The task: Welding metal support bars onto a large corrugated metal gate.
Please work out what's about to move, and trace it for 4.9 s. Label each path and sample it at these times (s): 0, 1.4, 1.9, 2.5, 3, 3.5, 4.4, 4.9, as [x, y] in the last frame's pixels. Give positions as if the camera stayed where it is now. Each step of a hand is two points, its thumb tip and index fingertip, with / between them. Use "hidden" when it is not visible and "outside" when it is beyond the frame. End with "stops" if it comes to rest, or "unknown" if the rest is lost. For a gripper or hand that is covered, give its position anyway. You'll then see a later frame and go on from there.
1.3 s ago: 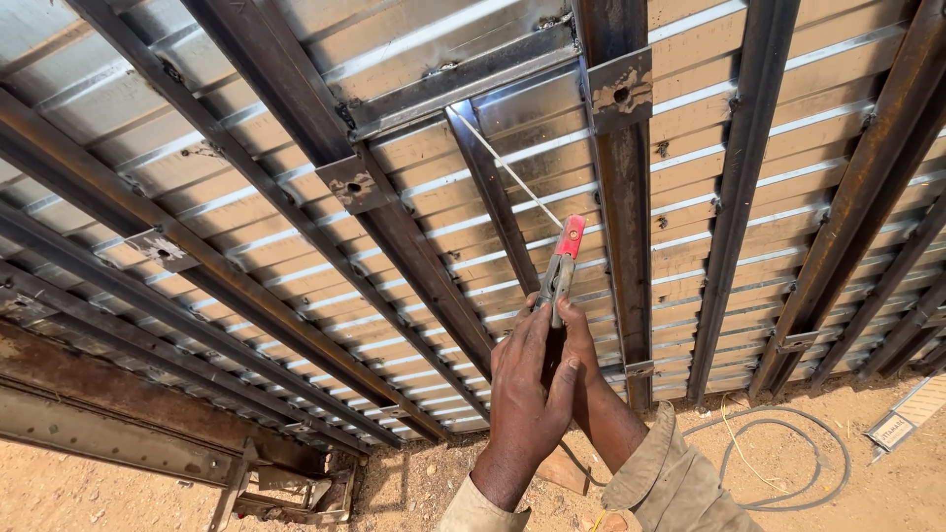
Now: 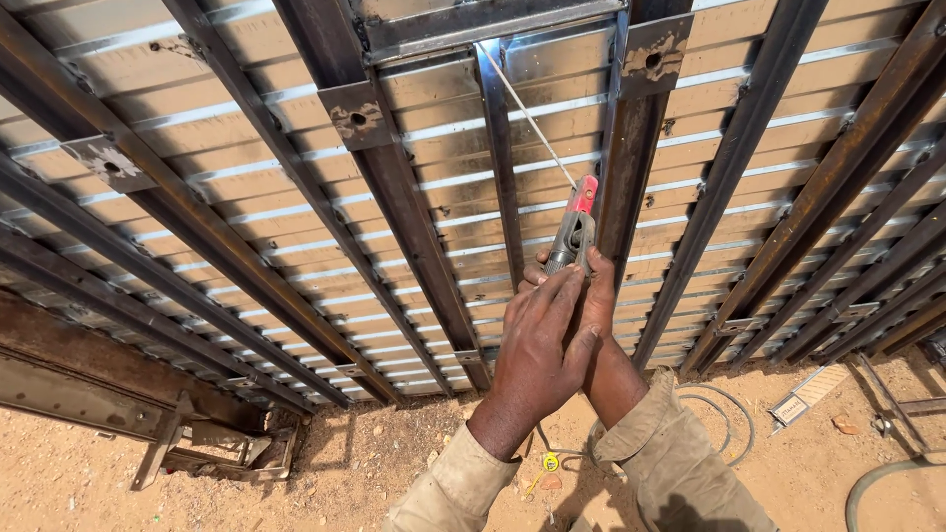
red and black welding electrode holder with rod: [572, 233] [580, 221] [555, 230] [551, 228] [551, 228] [550, 229] [547, 226] [550, 243]
left hand: [593, 329]/[575, 270] [585, 326]/[557, 266] [513, 292]/[515, 258] [504, 281]/[516, 259] stops
right hand: [595, 250]/[545, 260] [577, 251]/[548, 252] [517, 267]/[531, 256] [507, 266]/[532, 249] [507, 266]/[532, 252] [506, 266]/[533, 251] [505, 262]/[530, 251] [506, 270]/[532, 250]

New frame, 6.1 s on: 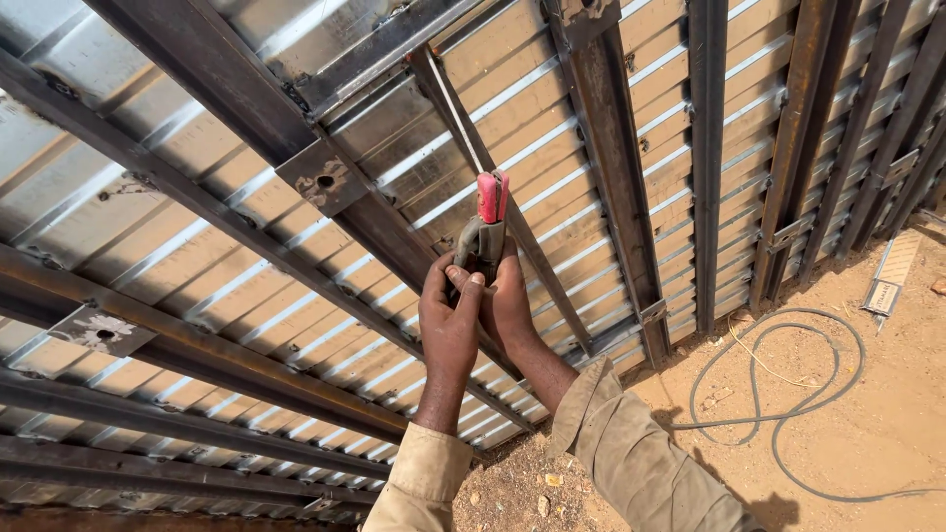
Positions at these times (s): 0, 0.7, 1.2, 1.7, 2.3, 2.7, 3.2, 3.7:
right hand: [451, 268]/[473, 239] [451, 270]/[484, 243] [459, 268]/[491, 232] [461, 268]/[494, 231] [463, 266]/[492, 231] stops

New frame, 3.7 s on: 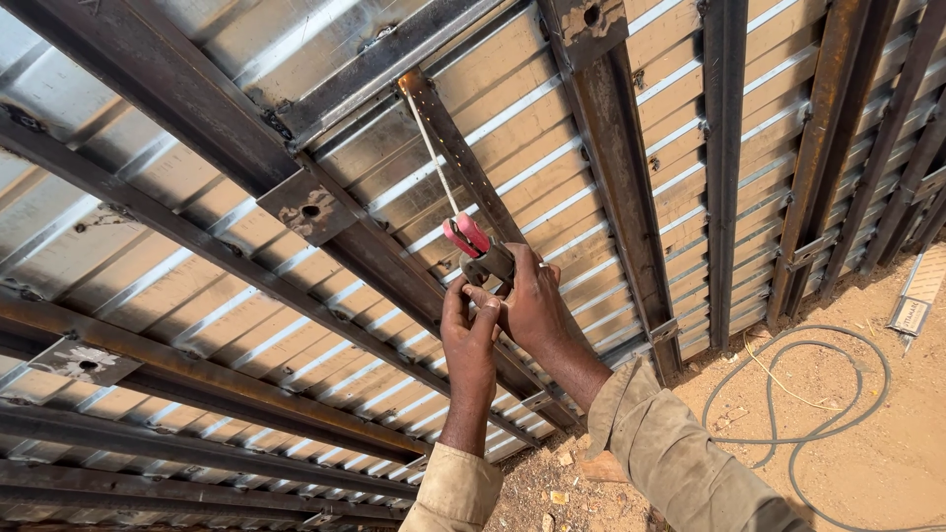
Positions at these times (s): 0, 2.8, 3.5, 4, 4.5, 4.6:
red and black welding electrode holder with rod: [486, 260] [533, 295] [496, 305] [541, 267] [516, 218] [509, 226]
left hand: [493, 299]/[475, 272] [548, 404]/[547, 379] [503, 410]/[489, 387] unknown
right hand: [468, 292]/[498, 253] [549, 311]/[516, 315] [499, 315]/[471, 309] [566, 299]/[557, 254] [550, 254]/[529, 214] [543, 264]/[521, 224]

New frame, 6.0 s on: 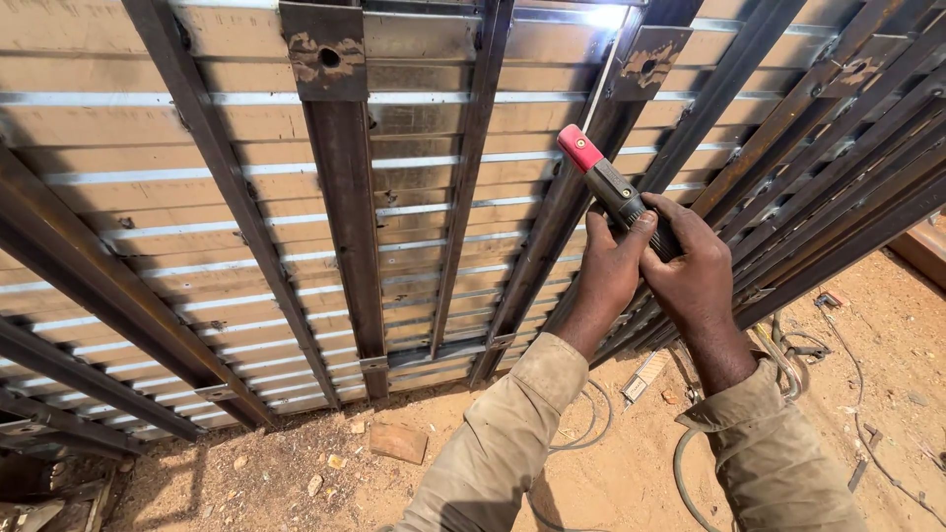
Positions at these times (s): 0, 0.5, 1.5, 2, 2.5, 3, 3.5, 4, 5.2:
red and black welding electrode holder with rod: [612, 189] [608, 193] [587, 194] stops
left hand: [649, 218]/[622, 207] [641, 228]/[613, 204] [604, 219]/[607, 220] [610, 222]/[605, 218] [607, 216]/[608, 216] [611, 218]/[608, 217] stops
right hand: [637, 235]/[652, 194] [626, 244]/[644, 205] [611, 267]/[631, 224] [620, 274]/[633, 234] [619, 273]/[638, 234] [626, 272]/[639, 233] stops

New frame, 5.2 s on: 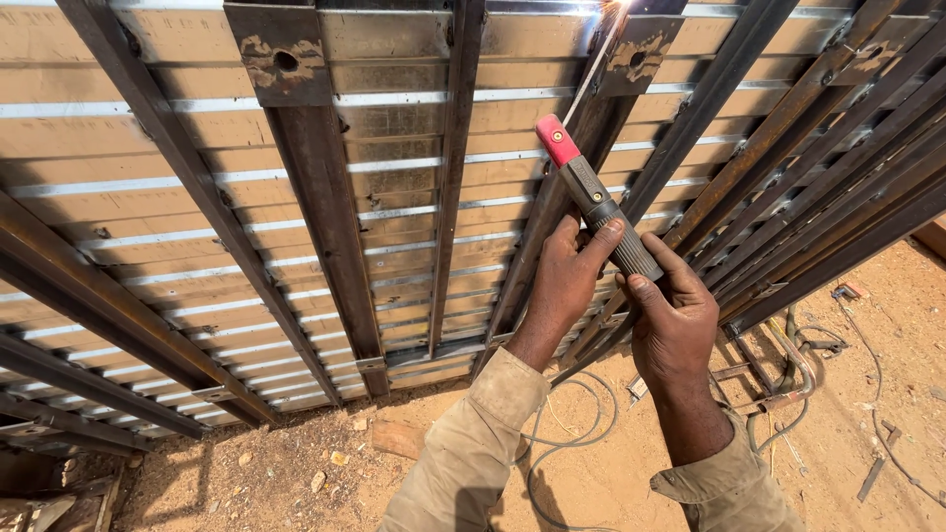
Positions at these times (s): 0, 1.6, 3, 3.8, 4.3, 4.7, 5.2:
red and black welding electrode holder with rod: [594, 195] [507, 284] [521, 184] [523, 178] [512, 178] stops
left hand: [618, 223]/[612, 226] [500, 333]/[498, 324] [547, 272]/[523, 228] [567, 279]/[547, 235] [565, 281]/[548, 242] [569, 280]/[555, 245] [561, 283]/[551, 251]
right hand: [636, 278]/[646, 240] [502, 338]/[487, 307] [534, 229]/[471, 214] [550, 219]/[480, 204] [537, 219]/[471, 206] stops

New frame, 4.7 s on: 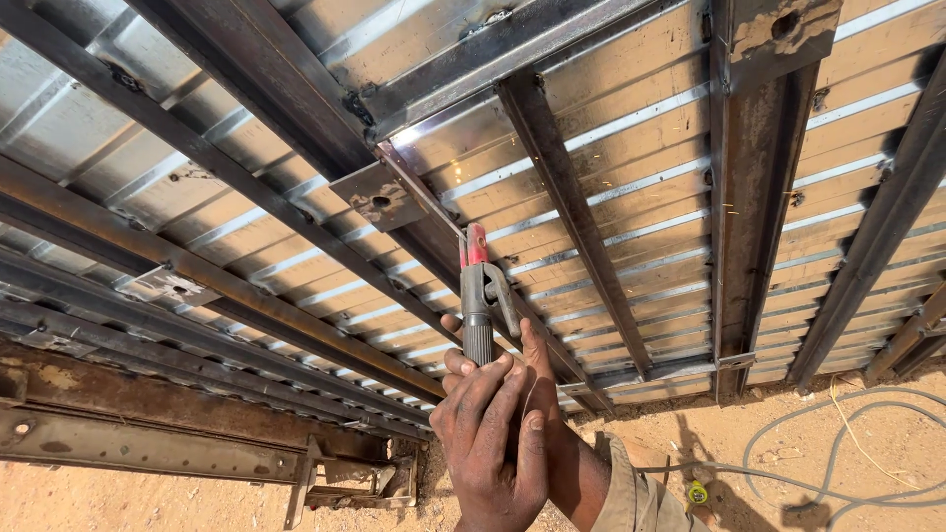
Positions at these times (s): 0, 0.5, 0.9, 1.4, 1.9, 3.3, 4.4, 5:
red and black welding electrode holder with rod: [477, 299] [481, 298] [526, 333] [533, 393] [539, 343] [545, 342] [542, 342] [544, 369]
left hand: [537, 412]/[519, 374] [533, 413]/[521, 377] [484, 423]/[484, 389] [510, 418]/[529, 397] [550, 377]/[558, 351] [549, 374]/[558, 350] [549, 373]/[558, 351] [555, 401]/[566, 377]
right hand: [531, 323]/[449, 334] [529, 325]/[451, 336] [531, 389]/[510, 341] [529, 434]/[557, 397] [539, 384]/[552, 349] [542, 383]/[560, 348] [536, 381]/[555, 349] [545, 410]/[555, 372]

